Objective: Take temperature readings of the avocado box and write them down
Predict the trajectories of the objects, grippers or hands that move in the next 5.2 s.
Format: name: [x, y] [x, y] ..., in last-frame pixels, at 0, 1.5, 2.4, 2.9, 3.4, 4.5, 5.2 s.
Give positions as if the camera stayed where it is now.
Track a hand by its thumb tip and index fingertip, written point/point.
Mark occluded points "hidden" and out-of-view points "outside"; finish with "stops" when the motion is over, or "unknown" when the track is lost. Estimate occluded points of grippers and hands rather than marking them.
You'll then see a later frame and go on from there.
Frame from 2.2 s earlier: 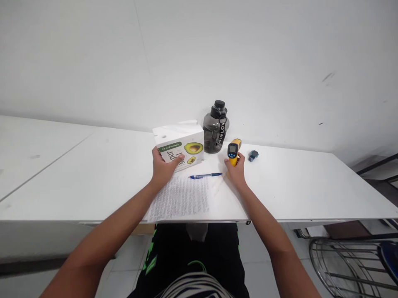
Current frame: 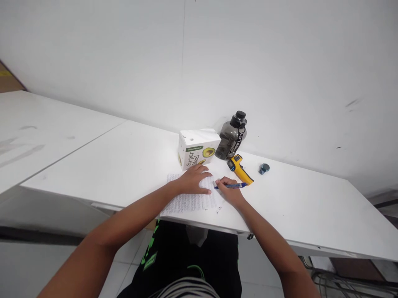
yellow infrared thermometer: [239, 169] [239, 169] [239, 169] [239, 169] [239, 169] [241, 162] [219, 174]
blue pen: [231, 186] [232, 184] [233, 184] [228, 186] [208, 176] stops
left hand: [211, 194]/[212, 176] [210, 194]/[212, 177] [210, 194]/[212, 177] [208, 174]/[207, 176] [197, 163]/[191, 153] [198, 156]/[182, 145] [200, 158]/[184, 145]
right hand: [216, 181]/[219, 188] [217, 180]/[221, 188] [218, 178]/[224, 188] [223, 177]/[221, 171] [223, 176]/[221, 174] [234, 172]/[245, 159] [215, 187]/[217, 173]

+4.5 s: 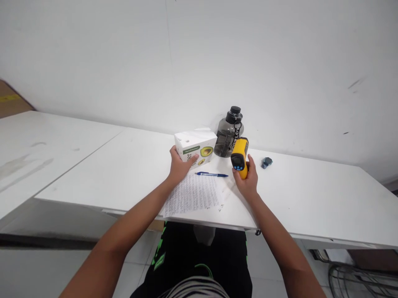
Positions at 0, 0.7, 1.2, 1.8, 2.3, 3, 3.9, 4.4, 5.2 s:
yellow infrared thermometer: [240, 157] [219, 172] [219, 172] [220, 173] [240, 159] [247, 155] stops
right hand: [234, 168]/[244, 155] [216, 185]/[217, 171] [217, 185]/[217, 171] [219, 185]/[218, 173] [232, 167]/[236, 162] [238, 163]/[241, 161] stops

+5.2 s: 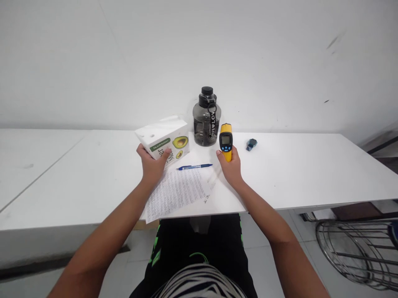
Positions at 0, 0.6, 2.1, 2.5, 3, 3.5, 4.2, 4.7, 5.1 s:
yellow infrared thermometer: [226, 142] [221, 149] [222, 155] stops
blue pen: [195, 166] [195, 166] [219, 170] [220, 171] [221, 170] [221, 169] [220, 170] [223, 169] [214, 175]
left hand: [172, 150]/[149, 145] [171, 149]/[149, 144] [170, 148]/[145, 135] [171, 149]/[147, 137] stops
right hand: [217, 150]/[222, 147] [220, 157]/[227, 144] [198, 171]/[207, 180] [198, 175]/[206, 181] [199, 173]/[205, 181] [199, 172]/[205, 180] [200, 173]/[207, 180] [201, 165]/[201, 169] [196, 171]/[196, 170]

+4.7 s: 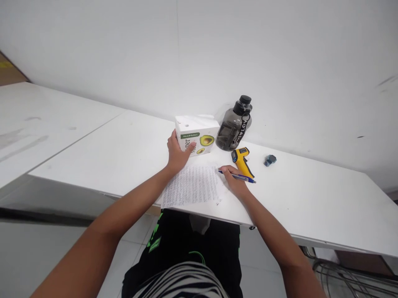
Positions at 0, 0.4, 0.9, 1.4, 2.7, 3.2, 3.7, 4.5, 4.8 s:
white box with avocado picture: [197, 136] [197, 134] [198, 135] [199, 133] [197, 132] [197, 132] [198, 133] [192, 129] [194, 130]
yellow infrared thermometer: [242, 162] [242, 162] [242, 162] [242, 162] [242, 162] [242, 162] [239, 158] [246, 148] [243, 152]
blue pen: [238, 176] [233, 185] [217, 198] [222, 188] [218, 181] [205, 182] stops
left hand: [195, 144]/[177, 128] [194, 141]/[178, 128] [193, 139]/[179, 127] [196, 137]/[183, 125] [193, 133]/[187, 127] [193, 132]/[187, 127] [193, 133]/[189, 131] [187, 128]/[184, 130] [189, 129]/[185, 131]
right hand: [221, 167]/[218, 171] [215, 171]/[213, 170] [213, 175]/[208, 167] [213, 173]/[209, 163] [216, 170]/[207, 157] [215, 164]/[210, 156] [236, 165]/[243, 162] [239, 154]/[245, 148] [236, 156]/[238, 155]

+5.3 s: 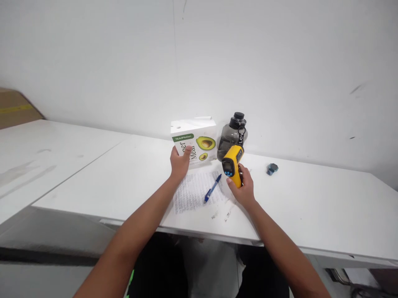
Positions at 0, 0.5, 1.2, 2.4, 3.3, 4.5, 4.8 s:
white box with avocado picture: [194, 142] [202, 147] [206, 149] [207, 149] [196, 148] stops
yellow infrared thermometer: [233, 165] [222, 170] [218, 173] [217, 174] [239, 166] stops
left hand: [191, 143]/[186, 145] [196, 147]/[191, 148] [199, 152]/[194, 150] [199, 154]/[193, 151] [192, 149]/[182, 149] stops
right hand: [227, 178]/[235, 162] [220, 187]/[223, 170] [219, 191]/[218, 173] [217, 193]/[218, 174] [231, 175]/[235, 173] [235, 175]/[235, 173] [235, 175]/[235, 174]

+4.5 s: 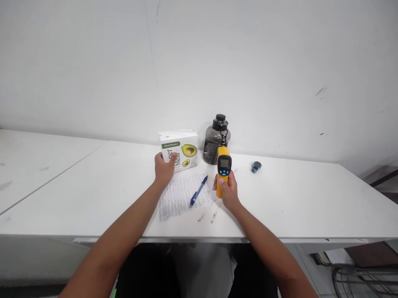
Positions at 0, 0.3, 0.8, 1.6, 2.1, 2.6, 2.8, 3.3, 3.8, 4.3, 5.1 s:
white box with avocado picture: [179, 151] [179, 151] [180, 151] [180, 152] [181, 151] [180, 151] [181, 150] [185, 150] [185, 148] [192, 147] [195, 144]
yellow infrared thermometer: [224, 168] [224, 169] [222, 168] [220, 168] [217, 174] [225, 169] [228, 175] stops
blue pen: [199, 190] [199, 190] [199, 190] [199, 190] [199, 190] [199, 190] [198, 184] [191, 191] [181, 196] [193, 195] [181, 200]
left hand: [175, 152]/[166, 154] [176, 152]/[166, 154] [176, 152]/[167, 153] [177, 152]/[167, 154] [177, 152]/[167, 154] [176, 152]/[167, 154] [177, 152]/[169, 154] [183, 155]/[172, 153] [185, 149]/[175, 151] [190, 154]/[178, 152] [190, 153]/[179, 150]
right hand: [218, 177]/[219, 175] [218, 177]/[219, 176] [216, 178]/[218, 177] [214, 177]/[219, 164] [215, 183]/[220, 175] [225, 178]/[229, 173] [217, 183]/[206, 171] [212, 189]/[201, 186] [196, 195]/[192, 193] [201, 190]/[211, 194] [195, 197]/[203, 204]

